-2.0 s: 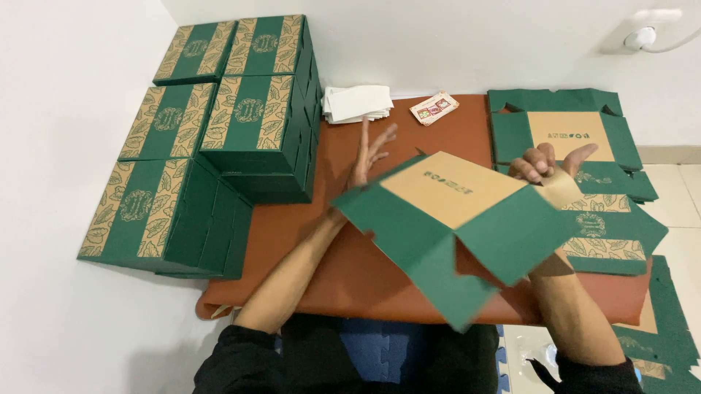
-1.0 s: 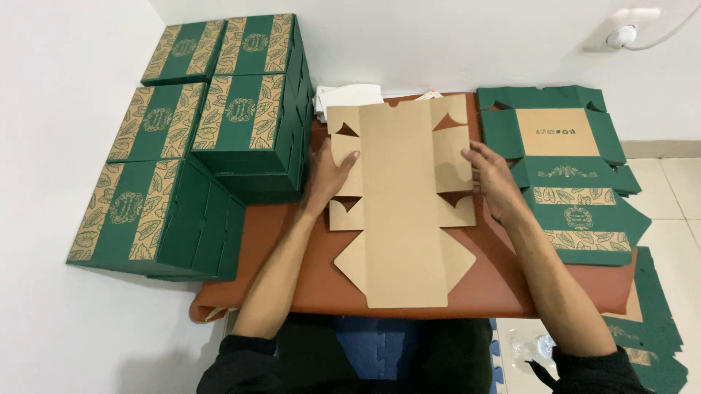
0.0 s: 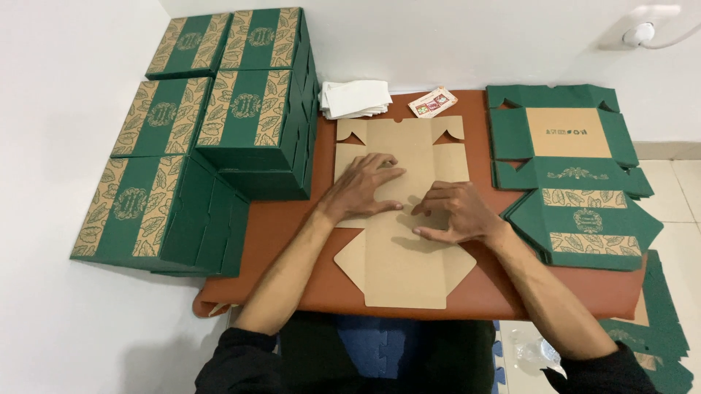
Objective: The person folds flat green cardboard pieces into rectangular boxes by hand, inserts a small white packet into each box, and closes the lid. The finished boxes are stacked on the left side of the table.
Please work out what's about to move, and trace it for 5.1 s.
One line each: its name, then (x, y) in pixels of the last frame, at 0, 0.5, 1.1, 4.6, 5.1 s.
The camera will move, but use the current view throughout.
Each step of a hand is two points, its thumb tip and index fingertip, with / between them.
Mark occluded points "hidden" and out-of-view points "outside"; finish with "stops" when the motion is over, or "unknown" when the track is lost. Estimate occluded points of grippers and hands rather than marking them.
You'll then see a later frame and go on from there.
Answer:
left hand: (400, 209)/(403, 175) (405, 204)/(406, 173) (341, 355)/(348, 360) unknown
right hand: (411, 232)/(428, 219) (415, 229)/(421, 216) (440, 209)/(441, 203) unknown

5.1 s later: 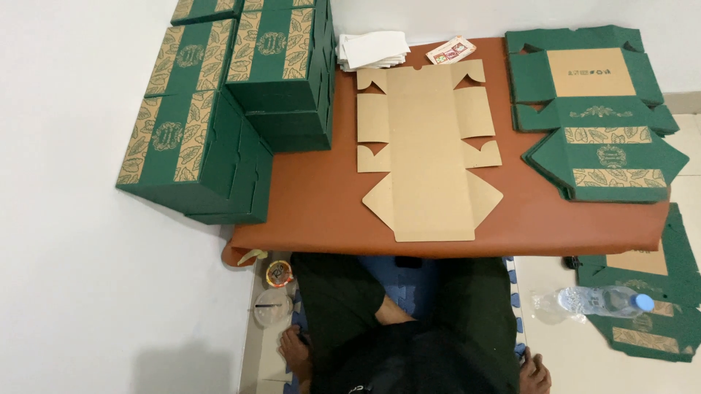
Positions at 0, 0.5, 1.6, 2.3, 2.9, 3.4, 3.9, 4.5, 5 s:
left hand: (301, 359)/(296, 354) (289, 321)/(286, 318) (368, 200)/(359, 184) (368, 201)/(361, 185) (380, 208)/(377, 182) (388, 210)/(386, 190) (414, 220)/(397, 203) (439, 230)/(442, 207) (441, 234)/(439, 206)
right hand: (525, 356)/(531, 346) (557, 330)/(580, 330) (478, 206)/(507, 185) (475, 207)/(505, 185) (465, 216)/(484, 186) (458, 223)/(461, 202) (442, 217)/(452, 212) (436, 214)/(439, 206) (437, 219)/(440, 208)

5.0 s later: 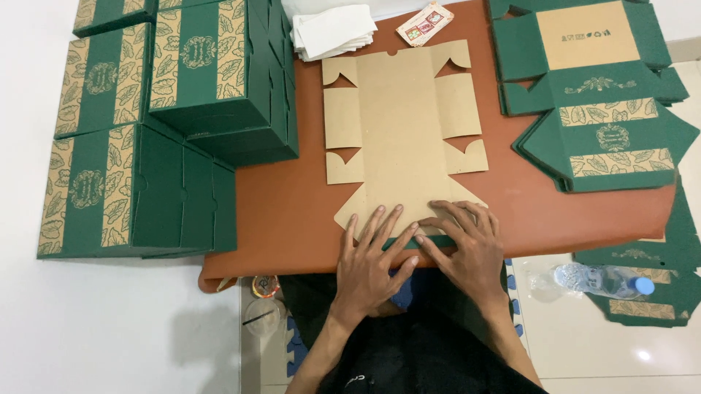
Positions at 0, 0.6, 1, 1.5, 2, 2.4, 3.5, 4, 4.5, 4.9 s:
green and tan cardboard box blank: (404, 148) (403, 148) (397, 158) (395, 163) stops
left hand: (422, 259)/(419, 226) (424, 266)/(419, 224) (415, 264)/(419, 250) (415, 288)/(418, 273) (356, 245)/(333, 219) (361, 247)/(337, 220) (399, 245)/(390, 219) (406, 242)/(391, 218) (374, 234)/(375, 194) (357, 238)/(367, 216)
right hand: (418, 237)/(421, 225) (422, 237)/(448, 199) (441, 231)/(477, 196) (425, 227)/(418, 212) (425, 228)/(416, 212) (424, 229)/(416, 212) (425, 228)/(417, 213) (418, 231)/(416, 201) (433, 233)/(439, 193) (446, 222)/(469, 183)

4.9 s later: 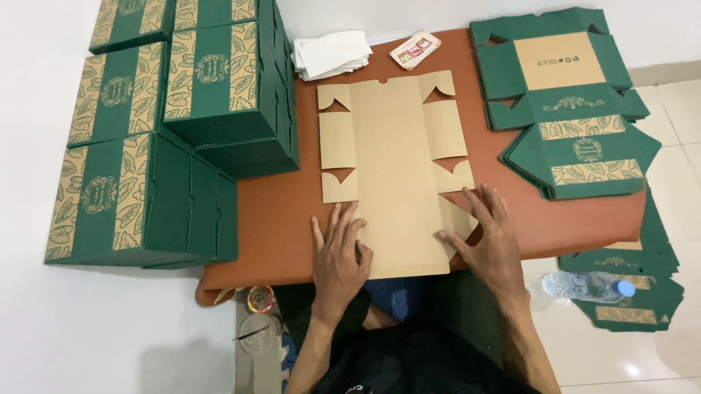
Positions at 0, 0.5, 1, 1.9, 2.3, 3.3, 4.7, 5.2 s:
green and tan cardboard box blank: (394, 173) (395, 172) (396, 171) (397, 174) (397, 173) (397, 173) (397, 145) (396, 144)
left hand: (358, 245)/(368, 224) (360, 245)/(369, 224) (360, 244)/(370, 224) (361, 209)/(337, 176) (401, 214)/(384, 184) (379, 280)/(391, 249) (385, 151)/(377, 117) (406, 169)/(405, 133)
right hand: (443, 229)/(464, 192) (433, 205)/(430, 170) (424, 203)/(419, 177) (424, 203)/(421, 178) (411, 204)/(419, 176) (432, 288)/(425, 236) (406, 140)/(419, 111) (399, 151)/(400, 116)

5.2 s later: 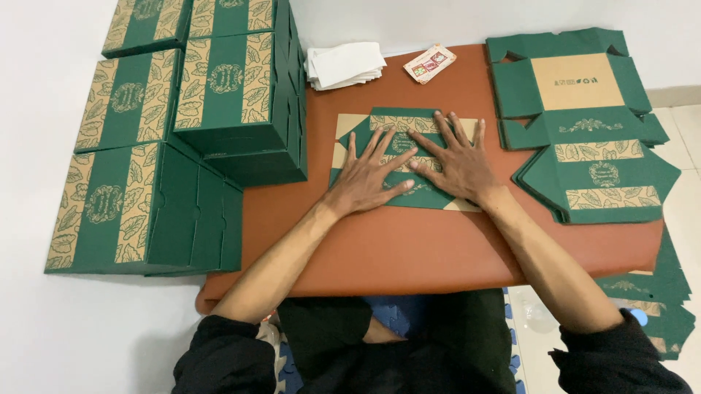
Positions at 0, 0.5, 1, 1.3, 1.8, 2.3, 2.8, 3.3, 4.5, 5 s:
green and tan cardboard box blank: (405, 160) (404, 154) (410, 140) (410, 143) (408, 159) (409, 156) (409, 155) (411, 183) (403, 198) (416, 196)
left hand: (415, 187)/(415, 149) (392, 166)/(370, 108) (373, 136)/(352, 91) (366, 157)/(388, 148) (376, 176)/(392, 165) (402, 168)/(409, 155) (409, 172)/(419, 140) (406, 209)/(415, 176) (367, 197)/(378, 155) (368, 172)/(397, 153)
right hand: (408, 167)/(411, 132) (421, 170)/(433, 111) (441, 135)/(465, 91) (455, 143)/(456, 149) (456, 180)/(428, 167) (414, 173)/(410, 158) (415, 169)/(414, 148) (432, 166)/(428, 158) (449, 158)/(460, 155) (474, 146)/(491, 150)

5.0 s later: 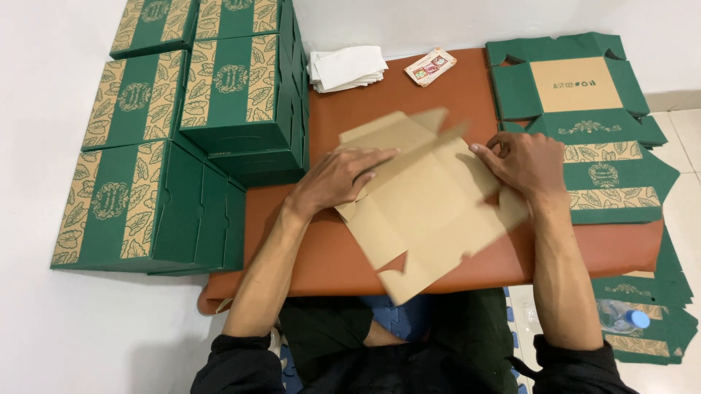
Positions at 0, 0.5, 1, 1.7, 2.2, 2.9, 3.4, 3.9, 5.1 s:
green and tan cardboard box blank: (418, 197) (421, 195) (421, 177) (420, 176) (413, 176) (414, 179) (417, 180) (415, 178) (414, 187)
left hand: (371, 172)/(401, 154) (374, 179)/(378, 151) (358, 152)/(379, 143) (403, 194)/(405, 170) (400, 195)/(402, 176) (394, 198)/(402, 180) (360, 245)/(342, 223) (426, 288)/(410, 249) (412, 303)/(411, 258)
right hand: (476, 148)/(493, 152) (467, 151)/(490, 158) (469, 144)/(493, 134) (466, 151)/(499, 108) (481, 216)/(497, 202) (433, 259)/(431, 235) (428, 263)/(431, 231) (433, 269)/(432, 234) (430, 292)/(435, 247)

